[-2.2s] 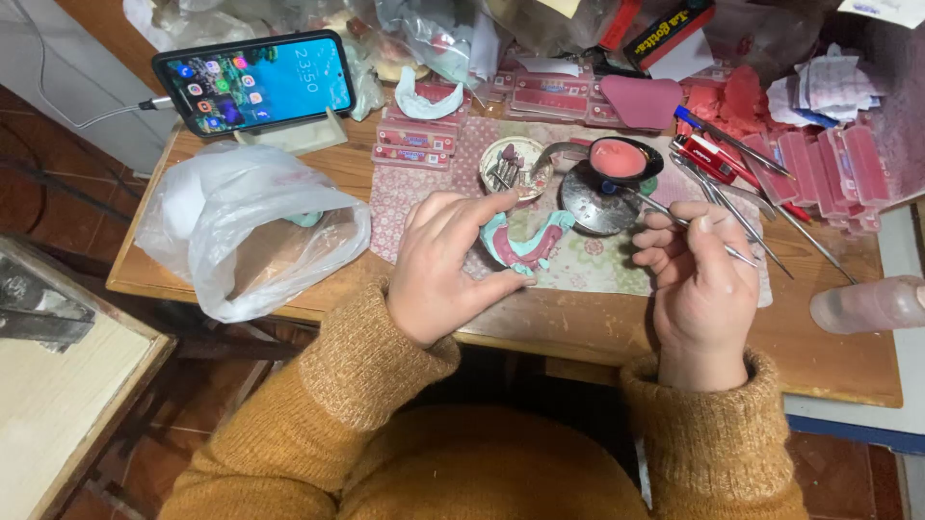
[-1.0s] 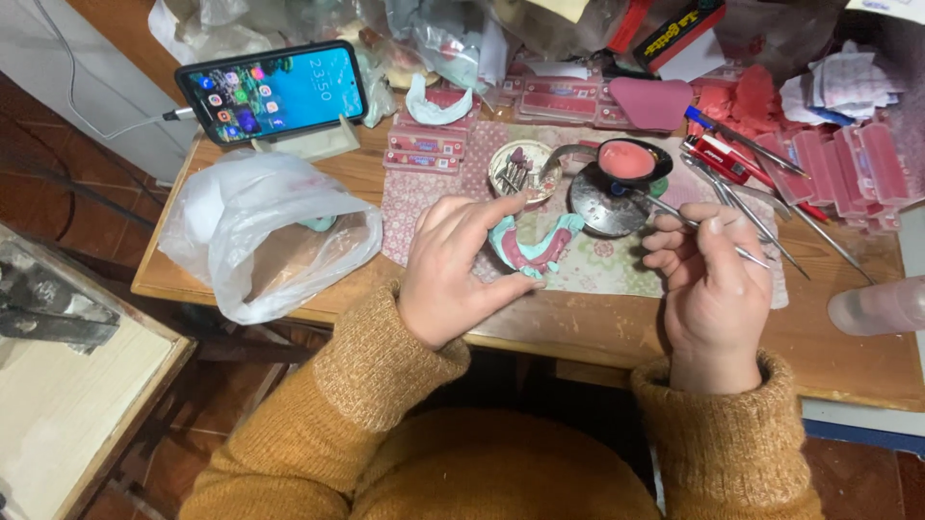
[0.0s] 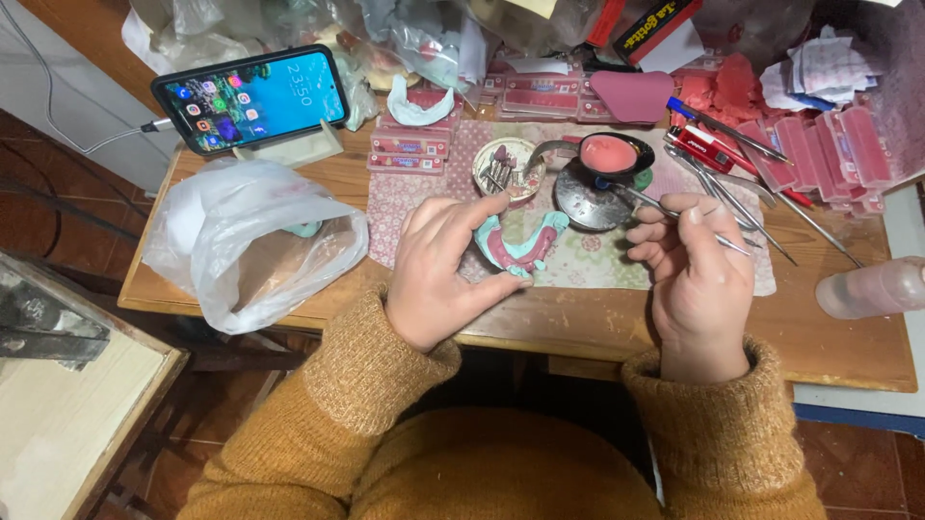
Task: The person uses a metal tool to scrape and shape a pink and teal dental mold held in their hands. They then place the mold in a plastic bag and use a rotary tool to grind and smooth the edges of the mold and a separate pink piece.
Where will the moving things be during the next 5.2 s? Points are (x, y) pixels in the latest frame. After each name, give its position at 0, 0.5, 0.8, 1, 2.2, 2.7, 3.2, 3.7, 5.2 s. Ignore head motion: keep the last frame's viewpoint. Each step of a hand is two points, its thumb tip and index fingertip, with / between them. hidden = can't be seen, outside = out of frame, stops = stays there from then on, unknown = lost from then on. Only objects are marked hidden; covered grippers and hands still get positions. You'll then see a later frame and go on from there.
metal wax carving tool: (681, 218) (684, 215) (696, 213) (686, 210) (641, 264) (638, 269) (636, 272) (632, 270) (609, 290)
left hand: (518, 282)/(502, 199) (522, 279)/(503, 195) (521, 279)/(502, 196) (521, 279)/(501, 195) (523, 272)/(502, 189) (520, 276)/(505, 187) (522, 279)/(504, 189) (514, 282)/(500, 205) (499, 258)/(494, 223)
right hand: (698, 210)/(675, 203) (699, 208)/(679, 201) (722, 207)/(700, 202) (714, 204)/(693, 199) (667, 261)/(639, 261) (652, 273)/(633, 267) (650, 280)/(633, 273) (648, 280)/(630, 271) (619, 301)/(598, 291)

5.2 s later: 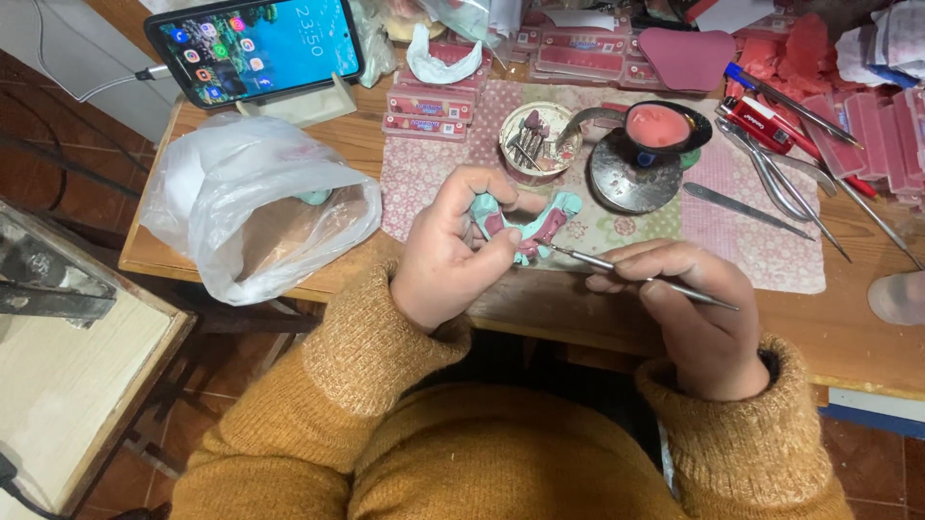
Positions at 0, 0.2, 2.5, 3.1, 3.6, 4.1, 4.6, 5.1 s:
metal wax carving tool: (636, 274) (633, 276) (709, 152) (711, 214) (648, 258) (642, 266) (653, 275) (766, 185)
right hand: (646, 287)/(624, 275) (642, 288)/(621, 275) (735, 158)/(695, 150) (732, 214)/(698, 207) (659, 259)/(636, 250) (644, 273)/(625, 263) (660, 276)/(642, 271) (804, 178)/(761, 181)

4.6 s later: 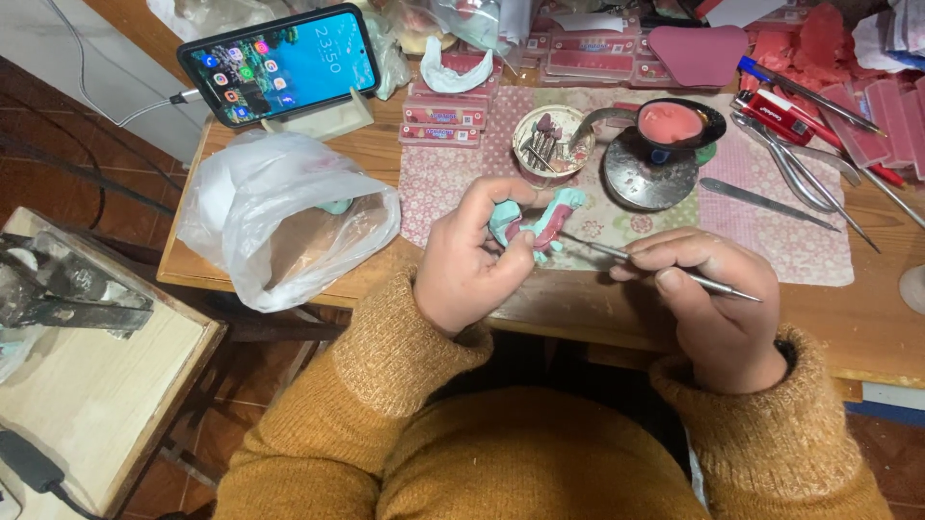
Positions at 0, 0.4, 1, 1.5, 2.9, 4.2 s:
metal wax carving tool: (658, 267) (770, 176) (775, 208) (656, 267) (775, 187) (660, 265)
right hand: (664, 268)/(647, 263) (807, 169)/(765, 173) (808, 197)/(763, 209) (668, 274)/(642, 269) (818, 183)/(771, 192) (665, 271)/(649, 264)

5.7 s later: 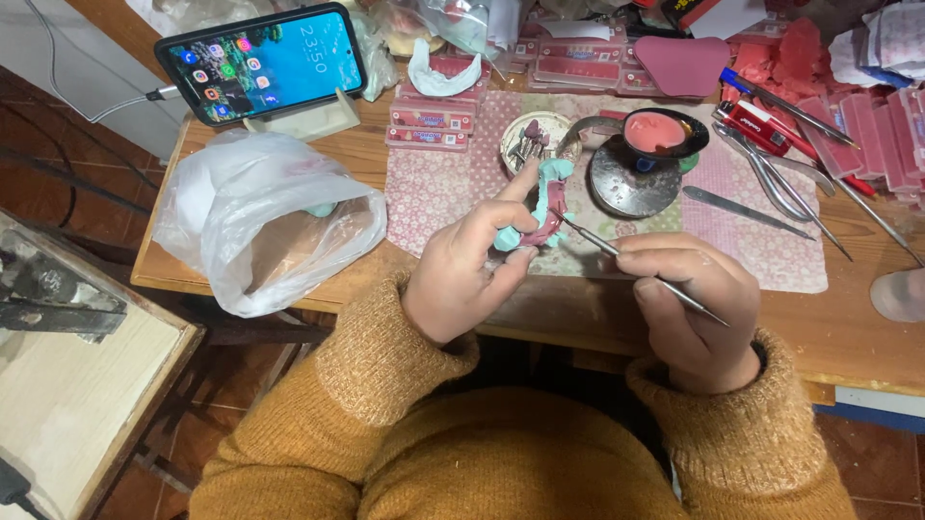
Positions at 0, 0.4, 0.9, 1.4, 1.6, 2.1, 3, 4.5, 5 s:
metal wax carving tool: (642, 269) (744, 196) (758, 205) (644, 275) (648, 274) (667, 263) (633, 280) (631, 295) (633, 296)
left hand: (529, 249)/(522, 224) (533, 262)/(517, 241) (536, 254)/(519, 234) (535, 255)/(518, 234) (535, 256)/(520, 234) (539, 248)/(525, 184) (537, 254)/(522, 167) stops
right hand: (642, 277)/(628, 261) (780, 196)/(743, 191) (795, 207)/(757, 208) (663, 284)/(637, 278) (666, 285)/(643, 277) (690, 263)/(671, 260) (656, 285)/(635, 281) (642, 296)/(629, 294) (648, 301)/(628, 296)

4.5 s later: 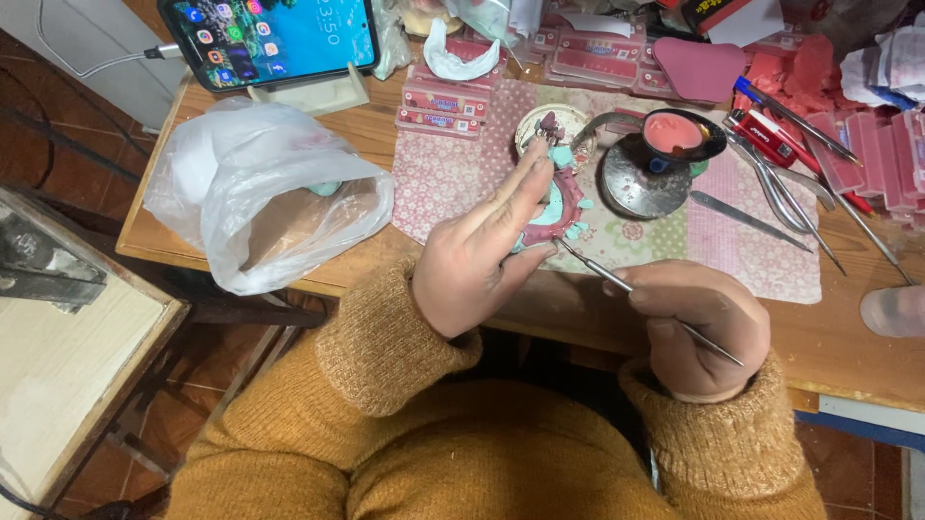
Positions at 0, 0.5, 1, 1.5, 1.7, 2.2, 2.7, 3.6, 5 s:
pink and teal dental mold: (555, 207) (555, 205) (553, 205) (553, 205) (555, 205) (562, 212) (564, 222) (563, 233) (560, 228)
metal wax carving tool: (647, 300) (648, 302) (622, 313) (611, 313) (608, 314) (774, 258) (790, 220) (670, 277) (782, 254)
left hand: (548, 250)/(547, 158) (548, 248)/(547, 159) (547, 242)/(543, 156) (548, 247)/(547, 162) (546, 247)/(551, 163) (550, 253)/(566, 170) (547, 254)/(553, 177) (533, 260)/(580, 198) (539, 260)/(564, 186)
right hand: (659, 303)/(646, 300) (662, 308)/(643, 302) (621, 329)/(620, 311) (596, 333)/(605, 312) (594, 331)/(602, 311) (793, 275)/(782, 250) (810, 212)/(778, 216) (679, 279)/(663, 281) (780, 242)/(756, 241)

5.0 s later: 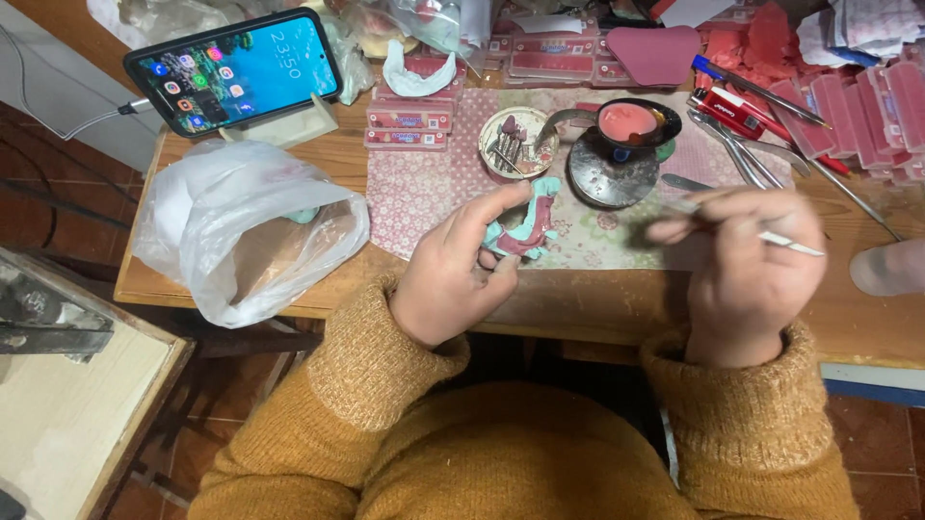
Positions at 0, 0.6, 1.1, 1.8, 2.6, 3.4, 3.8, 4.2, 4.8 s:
pink and teal dental mold: (525, 227) (526, 225) (525, 225) (513, 218) (512, 217) (507, 250) (490, 318) (428, 391) (276, 269)
metal wax carving tool: (737, 228) (650, 252) (654, 264) (774, 192) (746, 239) (705, 257) (699, 262) stops
left hand: (510, 260)/(522, 185) (510, 257)/(520, 183) (511, 257)/(519, 183) (509, 252)/(497, 181) (510, 251)/(495, 175) (497, 280)/(495, 205) (465, 348)/(471, 242) (390, 439)/(390, 330) (239, 357)/(185, 315)
right hand: (738, 217)/(716, 218) (654, 255)/(642, 252) (669, 261)/(656, 257) (813, 191)/(783, 198) (799, 195)/(766, 237) (701, 259)/(697, 247) (603, 306)/(590, 259) (490, 360)/(467, 325) (307, 284)/(303, 259)

